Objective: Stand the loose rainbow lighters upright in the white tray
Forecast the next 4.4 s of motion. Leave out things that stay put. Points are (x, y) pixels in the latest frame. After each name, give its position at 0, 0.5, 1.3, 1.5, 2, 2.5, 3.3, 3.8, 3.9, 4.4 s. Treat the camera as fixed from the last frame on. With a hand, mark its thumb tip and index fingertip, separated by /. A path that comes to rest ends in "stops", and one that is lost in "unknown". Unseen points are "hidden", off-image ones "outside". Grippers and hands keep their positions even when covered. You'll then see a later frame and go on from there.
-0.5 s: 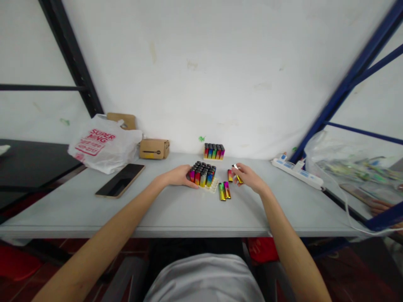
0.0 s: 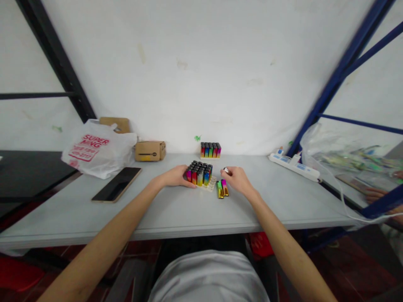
silver and gold lighter: (227, 171) (226, 171) (225, 170) (219, 171) (214, 174) (207, 173) stops
red and gold lighter: (226, 171) (226, 171) (226, 171) (226, 171) (226, 171) (226, 168) (227, 166) (224, 162) (223, 164) (223, 166)
right hand: (221, 171)/(229, 179) (220, 170)/(225, 178) (219, 169)/(221, 174) (216, 171)/(218, 176) (213, 175)/(215, 180) (209, 174)/(212, 180) (223, 168)/(226, 170) (218, 161)/(219, 165) (216, 162)/(220, 169) (218, 164)/(223, 172)

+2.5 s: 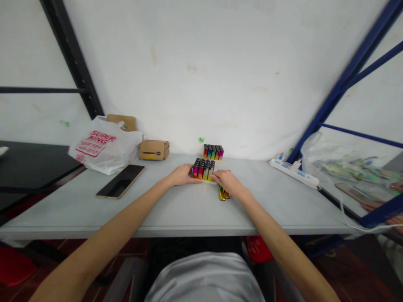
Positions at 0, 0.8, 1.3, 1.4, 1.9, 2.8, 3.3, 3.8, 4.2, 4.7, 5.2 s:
red and gold lighter: (229, 171) (229, 168) (228, 165) (227, 167) (226, 169) (221, 166) (217, 169) stops
magenta and gold lighter: (227, 193) (227, 193) (227, 193) (227, 193) (227, 193) (227, 193) (227, 193) (227, 193) (231, 172) (230, 167) (233, 167)
right hand: (211, 176)/(214, 181) (225, 170)/(228, 173) (221, 163)/(221, 167) (219, 164)/(222, 171) (220, 166)/(226, 174) (220, 164)/(218, 165) (215, 172)/(216, 174) (225, 183)/(223, 178) (227, 172)/(225, 171) (225, 166)/(223, 166) (224, 164)/(230, 173)

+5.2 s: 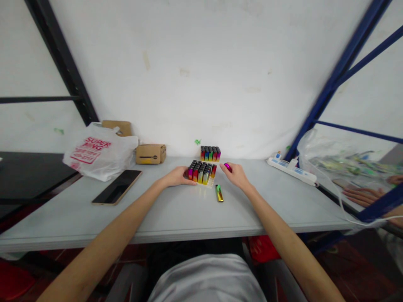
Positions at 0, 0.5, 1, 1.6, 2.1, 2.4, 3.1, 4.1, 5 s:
magenta and gold lighter: (229, 168) (228, 168) (222, 171) (215, 172) (213, 172) (214, 171) (214, 171) (214, 171) hidden
green and gold lighter: (219, 193) (219, 193) (219, 193) (219, 193) (219, 193) (219, 193) (222, 178) (221, 173) (218, 173)
right hand: (221, 165)/(228, 174) (222, 167)/(228, 174) (219, 166)/(220, 172) (216, 171)/(217, 176) (213, 172)/(215, 174) (213, 174)/(218, 178) (219, 181)/(218, 181) (215, 173)/(221, 179) (213, 171)/(218, 177)

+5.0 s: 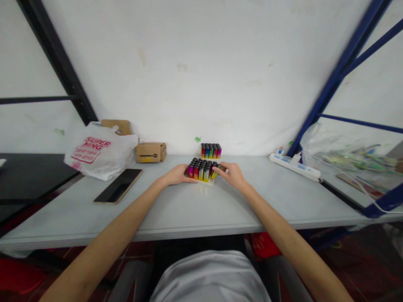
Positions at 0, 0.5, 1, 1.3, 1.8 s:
white tray of rainbow lighters: (201, 171) (202, 171) (202, 171) (202, 171) (209, 165)
silver and gold lighter: (206, 175) (206, 175) (206, 176) (206, 175) (215, 167)
left hand: (198, 182)/(195, 174) (198, 182)/(194, 174) (198, 182)/(195, 174) (198, 182)/(194, 174) (209, 174)/(199, 169)

